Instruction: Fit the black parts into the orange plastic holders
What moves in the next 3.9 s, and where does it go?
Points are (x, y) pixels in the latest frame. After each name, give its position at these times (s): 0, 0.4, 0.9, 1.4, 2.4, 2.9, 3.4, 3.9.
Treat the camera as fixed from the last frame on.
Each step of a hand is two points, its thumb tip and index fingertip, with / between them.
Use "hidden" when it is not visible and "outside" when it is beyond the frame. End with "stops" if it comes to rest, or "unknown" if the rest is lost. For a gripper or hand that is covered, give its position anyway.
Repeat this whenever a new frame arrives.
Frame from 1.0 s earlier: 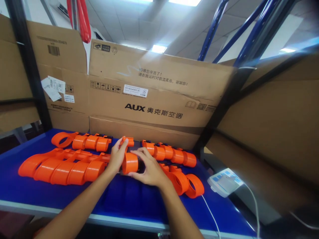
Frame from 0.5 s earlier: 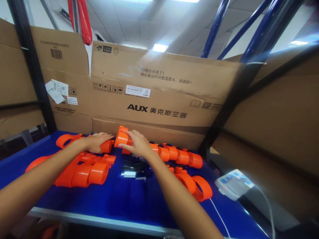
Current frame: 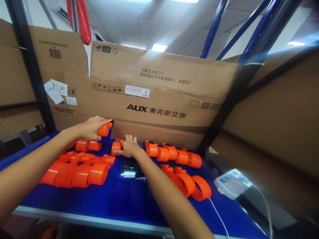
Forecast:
orange plastic holder: (104, 129) (124, 136) (141, 162) (136, 170) (132, 170) (130, 170) (140, 175) (136, 178)
left hand: (101, 136)/(111, 119) (120, 144)/(134, 123) (140, 141)/(136, 130) (139, 147)/(138, 138) unknown
right hand: (115, 152)/(120, 142) (137, 128)/(133, 128) (147, 147)/(145, 148) (145, 156)/(147, 158) (140, 164)/(139, 165) (141, 173)/(140, 173) (145, 154)/(145, 148) (146, 156)/(145, 154)

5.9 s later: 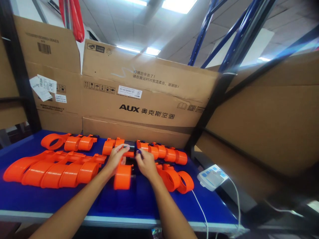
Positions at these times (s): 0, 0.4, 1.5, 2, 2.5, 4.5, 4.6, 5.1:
orange plastic holder: (123, 175) (119, 167) hidden (116, 167) (121, 174) (132, 160) (136, 157) (101, 134)
small black part: (130, 149) (123, 142) (134, 148) (131, 162) hidden hidden hidden hidden
left hand: (129, 146)/(129, 147) (121, 141)/(123, 145) unknown
right hand: (139, 151)/(136, 154) (139, 157)/(137, 158) (138, 152)/(136, 145) (131, 165)/(129, 160) (135, 150)/(133, 148) (133, 161)/(129, 150) (138, 156)/(133, 147) (144, 147)/(138, 141)

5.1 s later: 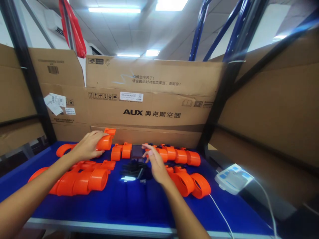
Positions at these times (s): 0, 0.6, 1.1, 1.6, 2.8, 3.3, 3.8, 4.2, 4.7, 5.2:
orange plastic holder: (104, 142) (106, 152) stops
orange plastic holder: hidden hidden (96, 150) (98, 133) (139, 174) (127, 168) (126, 171) (134, 178) (135, 183) (133, 179)
left hand: (105, 151)/(109, 137) (105, 157)/(110, 142) (95, 157)/(103, 143) (97, 142)/(102, 126) (137, 150)/(136, 144) (128, 146)/(135, 149) (126, 146)/(128, 145) (136, 151)/(135, 148) (140, 155)/(138, 151) (137, 152)/(137, 151)
right hand: (150, 151)/(143, 145) (151, 150)/(142, 149) (153, 150)/(143, 149) (151, 150)/(143, 150) (144, 157)/(144, 160) (140, 161)/(138, 159) (140, 164)/(138, 166) (141, 158)/(142, 148) (142, 159)/(140, 153) (143, 162)/(140, 148)

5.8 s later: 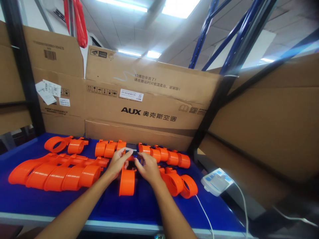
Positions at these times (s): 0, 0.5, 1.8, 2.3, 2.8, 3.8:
orange plastic holder: (127, 181) (122, 176) (118, 174) (118, 174) (121, 179) (115, 170)
small black part: hidden (128, 147) (137, 149) (131, 162) hidden hidden
left hand: (132, 151)/(133, 151) (126, 147)/(127, 148) (119, 141)/(125, 153) (117, 140)/(119, 156) (125, 145)/(127, 152) (116, 142)/(117, 152)
right hand: (136, 159)/(135, 153) (146, 151)/(143, 152) (140, 153)/(139, 148) (135, 162)/(131, 160) (137, 153)/(135, 149) (150, 149)/(149, 150)

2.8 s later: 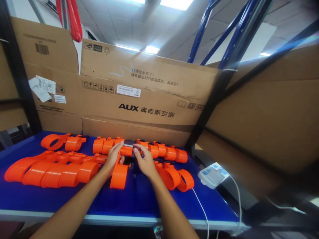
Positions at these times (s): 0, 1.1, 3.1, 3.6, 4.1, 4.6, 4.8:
orange plastic holder: (119, 175) (113, 166) (87, 140) (87, 146) stops
orange plastic holder: (73, 144) (73, 144) (76, 142) (84, 114) (124, 138) (132, 164) (131, 166)
left hand: (123, 141)/(126, 148) (114, 138)/(115, 148) (84, 137)/(82, 135) (86, 113)/(85, 110) (128, 139)/(128, 132) (135, 143)/(136, 138) (134, 146)/(133, 138)
right hand: (136, 149)/(133, 145) (148, 145)/(147, 146) (84, 146)/(89, 134) (88, 144)/(92, 136) (133, 134)/(130, 133) (138, 148)/(135, 145) (138, 151)/(135, 149)

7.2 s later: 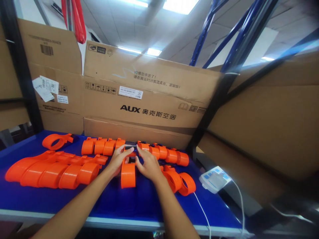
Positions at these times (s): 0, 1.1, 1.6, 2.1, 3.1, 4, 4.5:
orange plastic holder: (128, 174) (129, 178) (122, 172) (120, 169) (123, 174) (125, 179) (126, 182)
small black part: (130, 148) (133, 151) (128, 145) (125, 142) (133, 148) (134, 159) hidden
left hand: (133, 148)/(133, 147) (134, 148)/(134, 149) (127, 143)/(128, 145) (123, 140)/(125, 144) (127, 143)/(129, 149) unknown
right hand: (136, 157)/(135, 144) (137, 157)/(136, 150) (150, 148)/(146, 152) (141, 167)/(138, 165) (138, 153)/(137, 146) (136, 157)/(133, 155) (136, 152)/(136, 152)

